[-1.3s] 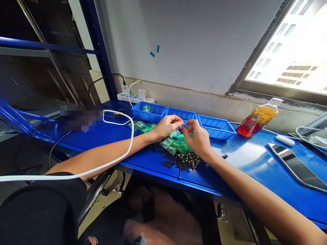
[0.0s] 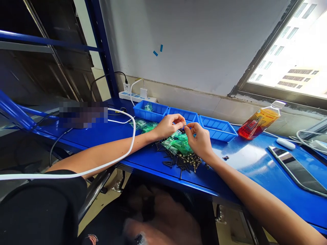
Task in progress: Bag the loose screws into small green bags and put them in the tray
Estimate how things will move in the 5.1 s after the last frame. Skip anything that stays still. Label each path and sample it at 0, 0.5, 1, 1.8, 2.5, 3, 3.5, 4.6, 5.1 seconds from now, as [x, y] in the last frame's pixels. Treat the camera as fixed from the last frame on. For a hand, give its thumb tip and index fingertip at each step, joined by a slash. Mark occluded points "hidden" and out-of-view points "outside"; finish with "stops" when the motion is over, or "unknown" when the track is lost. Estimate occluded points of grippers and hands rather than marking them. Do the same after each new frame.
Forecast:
small dark screw: [185, 127] [186, 126] [185, 126] [184, 126] [225, 114] hidden hidden hidden hidden
small dark screw: hidden hidden hidden hidden hidden hidden [203, 139] [190, 126] [190, 127]
left hand: [185, 124]/[184, 126] [184, 125]/[185, 126] [184, 123]/[185, 128] [184, 123]/[181, 130] [186, 133]/[185, 136] [185, 136]/[187, 138] [186, 137]/[188, 138] [187, 130]/[187, 129] [188, 130]/[188, 130]
right hand: [185, 127]/[185, 130] [188, 125]/[186, 130] [186, 129]/[186, 126] [185, 129]/[185, 129] [227, 116]/[225, 117] [224, 119]/[224, 121] [205, 142]/[204, 143] [189, 126]/[190, 127] [189, 126]/[192, 127]

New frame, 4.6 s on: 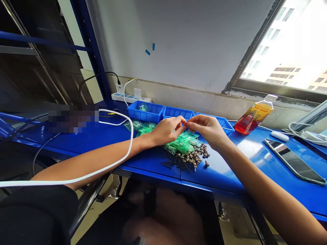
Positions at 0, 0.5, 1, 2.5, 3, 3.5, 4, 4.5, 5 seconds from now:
small dark screw: [187, 124] [187, 125] [187, 125] [187, 123] [187, 123] [187, 124] [187, 124] [187, 124] [186, 131]
right hand: [186, 124]/[188, 124] [186, 123]/[189, 124] [186, 123]/[188, 125] [188, 126]/[187, 124] [188, 125]/[186, 125] [188, 125]/[186, 126] [187, 123]/[187, 129] [188, 123]/[188, 125] [189, 132]/[187, 135]

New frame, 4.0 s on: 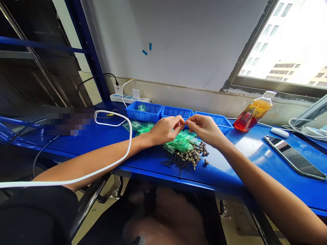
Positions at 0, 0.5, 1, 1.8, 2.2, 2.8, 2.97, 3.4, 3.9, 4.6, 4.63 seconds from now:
small dark screw: [185, 123] [185, 123] [184, 130] [181, 128] stops
left hand: [183, 127]/[182, 128] [181, 125]/[182, 127] [180, 129]/[180, 130] [173, 131]/[173, 133] [175, 127]/[178, 127] [178, 126]/[178, 127] [178, 127]/[178, 128] [178, 129]/[178, 130] stops
right hand: [185, 122]/[186, 127] [186, 122]/[186, 124] [188, 131]/[186, 134] [180, 136]/[179, 134] [181, 131]/[181, 131] [182, 129]/[181, 130] stops

